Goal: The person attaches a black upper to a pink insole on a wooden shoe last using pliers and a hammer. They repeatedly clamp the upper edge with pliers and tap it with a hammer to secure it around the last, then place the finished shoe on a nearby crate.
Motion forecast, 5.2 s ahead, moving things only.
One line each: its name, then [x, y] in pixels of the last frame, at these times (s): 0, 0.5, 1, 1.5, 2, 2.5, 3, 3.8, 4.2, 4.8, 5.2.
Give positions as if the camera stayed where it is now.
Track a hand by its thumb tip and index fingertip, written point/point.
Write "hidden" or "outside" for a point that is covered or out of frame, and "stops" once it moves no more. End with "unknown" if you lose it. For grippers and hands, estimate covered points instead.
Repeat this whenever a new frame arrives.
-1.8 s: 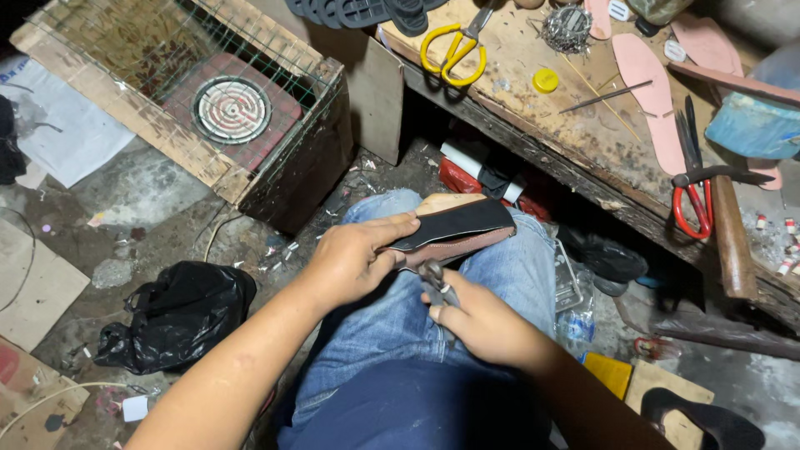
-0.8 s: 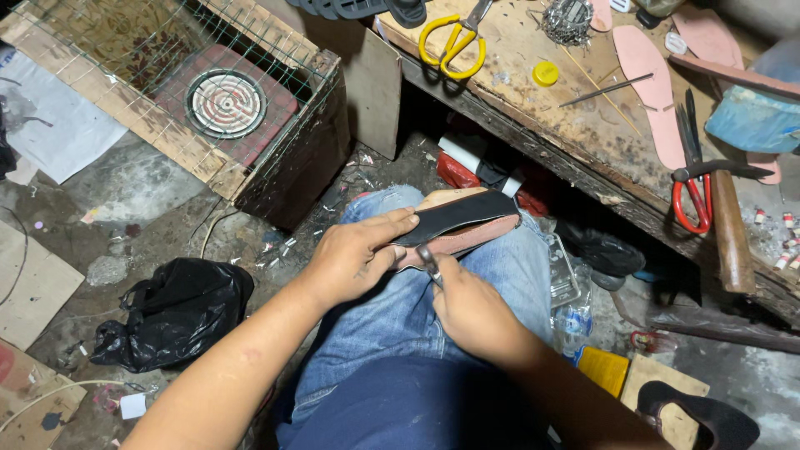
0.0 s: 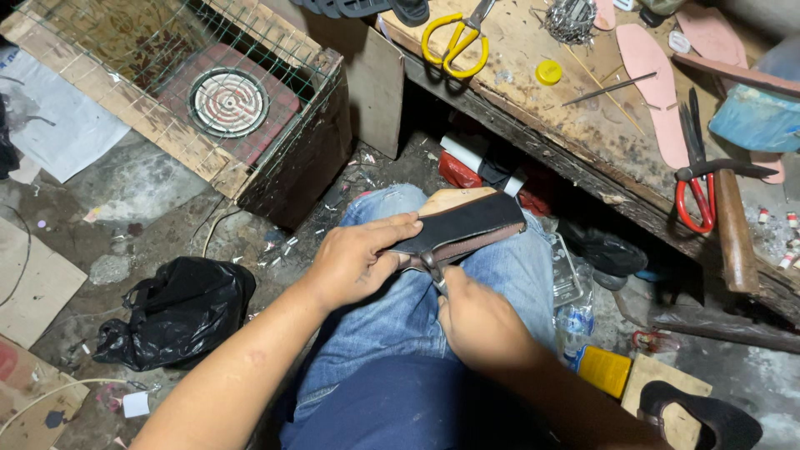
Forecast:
black shoe on wooden last: [452, 225] [450, 222] [453, 216] [421, 215] [349, 188] [353, 219] [363, 231] [370, 216] [383, 249] [355, 208] [388, 225]
grey-handled pincer pliers: [436, 275] [425, 266] [441, 267] [442, 263] [419, 279] [414, 290] [429, 289] [432, 262] [457, 292] [420, 251] [444, 243]
left hand: [396, 259]/[418, 226] [406, 241]/[412, 212] [411, 240]/[411, 200] [374, 241]/[379, 203] [364, 209]/[375, 168] [361, 246]/[380, 207] [373, 258]/[389, 216] [382, 229]/[388, 187] [393, 263]/[407, 222] [354, 218]/[356, 170] [390, 244]/[401, 193]
right hand: [441, 302]/[448, 283] [434, 290]/[444, 280] [437, 286]/[449, 263] [436, 283]/[447, 259] [420, 301]/[386, 254] [430, 308]/[381, 284] [414, 309]/[404, 289] [436, 288]/[410, 254] [442, 309]/[427, 289] [411, 274]/[396, 251] [439, 271]/[446, 211]

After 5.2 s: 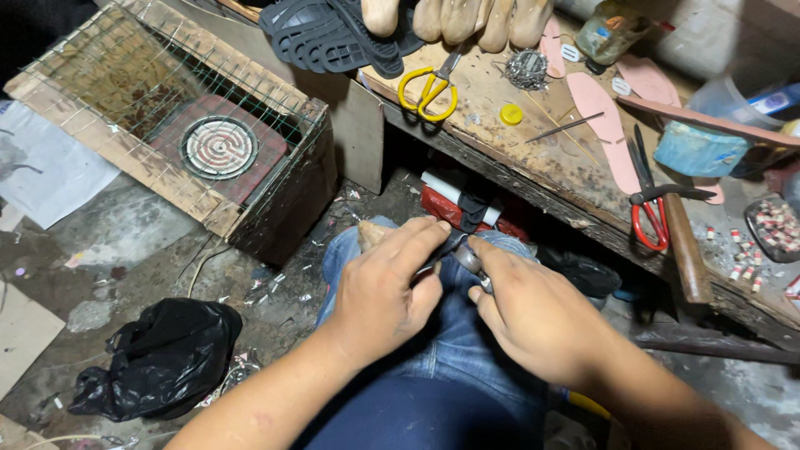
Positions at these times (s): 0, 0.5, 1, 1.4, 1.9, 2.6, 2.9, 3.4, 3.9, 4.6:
black shoe on wooden last: [431, 254] [409, 238] [365, 236] [380, 247] [384, 264] [423, 278] [383, 235] [399, 248] [374, 261] [369, 233]
grey-handled pincer pliers: [475, 267] [452, 251] [402, 259] [406, 269] [415, 296] [454, 299] [409, 257] [419, 267] [393, 284] [396, 256]
left hand: [433, 270]/[443, 225] [413, 255]/[418, 212] [372, 244]/[365, 223] [384, 250]/[390, 227] [378, 273]/[383, 243] [420, 295]/[414, 262] [379, 248]/[385, 221] [398, 266]/[396, 233] [374, 268]/[381, 242] [368, 244]/[375, 218]
right hand: [473, 292]/[474, 239] [441, 262]/[452, 237] [402, 270]/[410, 243] [423, 313]/[428, 256] [413, 322]/[409, 283] [453, 329]/[470, 308] [403, 268]/[413, 244] [453, 284]/[451, 274] [413, 301]/[416, 286] [400, 263]/[404, 240]

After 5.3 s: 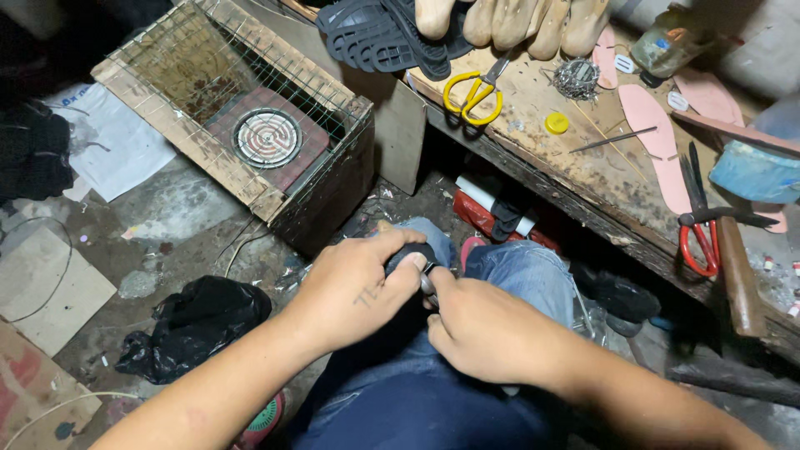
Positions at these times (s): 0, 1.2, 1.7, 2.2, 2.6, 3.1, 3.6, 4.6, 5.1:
black shoe on wooden last: [410, 255] [419, 234] [409, 243] [422, 239] [432, 230] [515, 223] [500, 250] [544, 227] [539, 235]
grey-handled pincer pliers: [429, 284] [435, 268] [430, 285] [433, 266] [486, 247] [570, 246] [571, 312] [550, 249] [547, 253]
left hand: [418, 262]/[423, 242] [418, 238]/[427, 211] [403, 251]/[403, 227] [418, 251]/[419, 229] [439, 239]/[431, 218] [500, 256]/[507, 198] [549, 280]/[568, 248] [545, 236]/[548, 209] [550, 230]/[553, 221]
right hand: [432, 318]/[440, 293] [439, 318]/[455, 290] [422, 309]/[412, 300] [423, 273]/[438, 254] [454, 280]/[480, 236] [546, 231]/[559, 216] [561, 329]/[554, 307] [539, 258]/[561, 254] [550, 275]/[561, 262]

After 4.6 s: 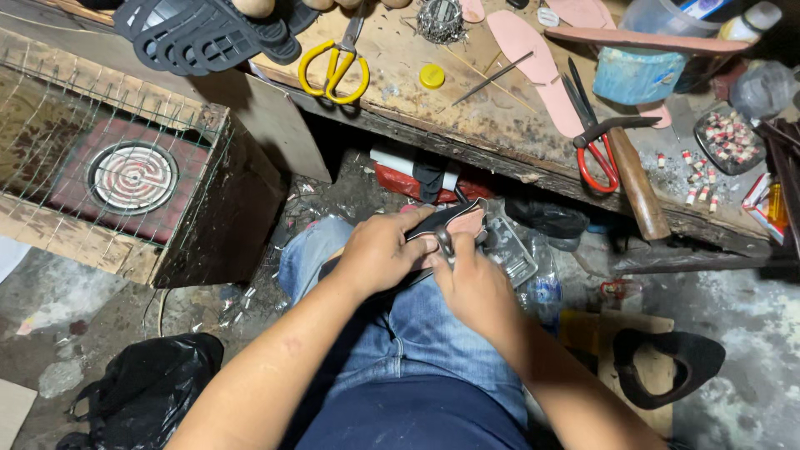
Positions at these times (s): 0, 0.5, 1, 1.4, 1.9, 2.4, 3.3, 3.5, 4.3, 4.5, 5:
black shoe on wooden last: [428, 234] [429, 239] [436, 225] [422, 236] [413, 279] [248, 247] [35, 252] [45, 235] [57, 228] [57, 231] [51, 225]
grey-handled pincer pliers: [446, 249] [447, 252] [467, 246] [463, 255] [484, 287] [457, 247] [414, 202] [411, 194] stops
left hand: [429, 246]/[428, 210] [436, 234]/[441, 216] [432, 227]/[426, 212] [419, 264]/[425, 222] [370, 337]/[363, 248] [277, 326]/[211, 251] [28, 218]/[5, 213] [35, 194]/[13, 191] [48, 187]/[16, 183] [45, 188]/[11, 186] [42, 184]/[17, 175]
right hand: [436, 263]/[459, 251] [455, 276]/[464, 256] [466, 274]/[471, 247] [457, 270]/[463, 250] [471, 289]/[456, 271] [438, 246]/[436, 236] [395, 186]/[393, 191] [393, 179]/[393, 184] [401, 177]/[401, 184] stops

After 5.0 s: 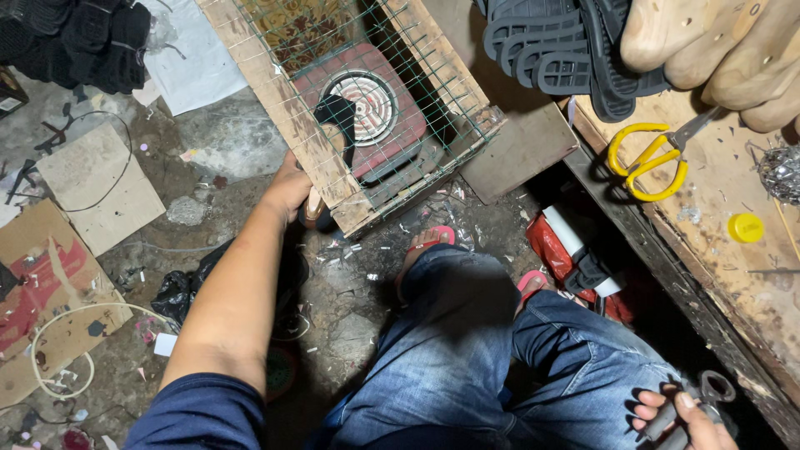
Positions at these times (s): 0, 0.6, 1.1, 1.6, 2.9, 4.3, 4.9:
black shoe on wooden last: [318, 194] [232, 321] outside outside outside outside outside
grey-handled pincer pliers: [688, 413] [636, 427] outside outside outside outside outside
left hand: [345, 159]/[319, 122] [185, 317]/[250, 280] outside outside outside outside outside
right hand: [682, 382]/[660, 375] [618, 419]/[618, 387] outside outside outside outside outside

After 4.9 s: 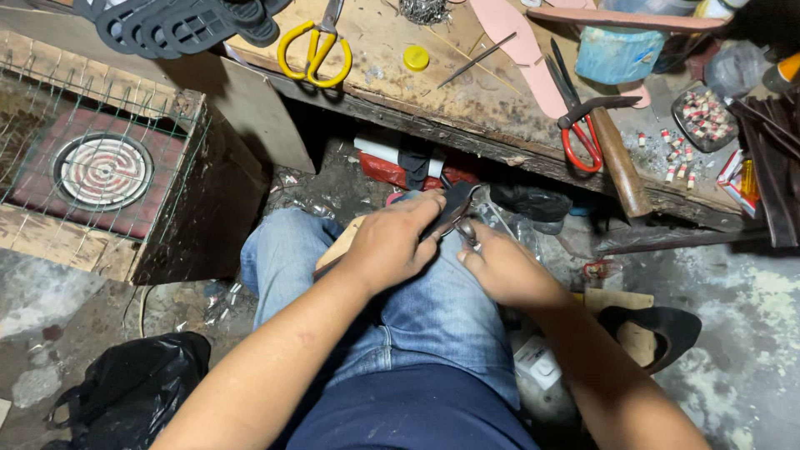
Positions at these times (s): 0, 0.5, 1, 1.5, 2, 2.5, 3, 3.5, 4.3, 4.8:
black shoe on wooden last: [435, 222] [425, 233] [418, 223] [374, 240] [375, 232] [374, 228] [375, 238] [388, 203] [383, 232] [383, 202]
grey-handled pincer pliers: [470, 239] [460, 251] [447, 244] [455, 247] [447, 238] [448, 249] [463, 244] [457, 214] [472, 234] [463, 213]
left hand: [434, 238]/[441, 206] [429, 251]/[437, 215] [426, 244]/[431, 204] [424, 237]/[421, 199] [419, 226]/[419, 192] [435, 223]/[436, 193] [439, 240]/[431, 205] [433, 195]/[433, 174] [450, 229]/[441, 200] [444, 195]/[437, 171]
right hand: [463, 254]/[466, 226] [451, 261]/[462, 250] [453, 270]/[463, 257] [453, 267]/[460, 251] [436, 241]/[445, 228] [445, 278]/[452, 256] [466, 265]/[465, 241] [447, 216]/[454, 210] [477, 253]/[475, 223] [451, 213]/[462, 210]

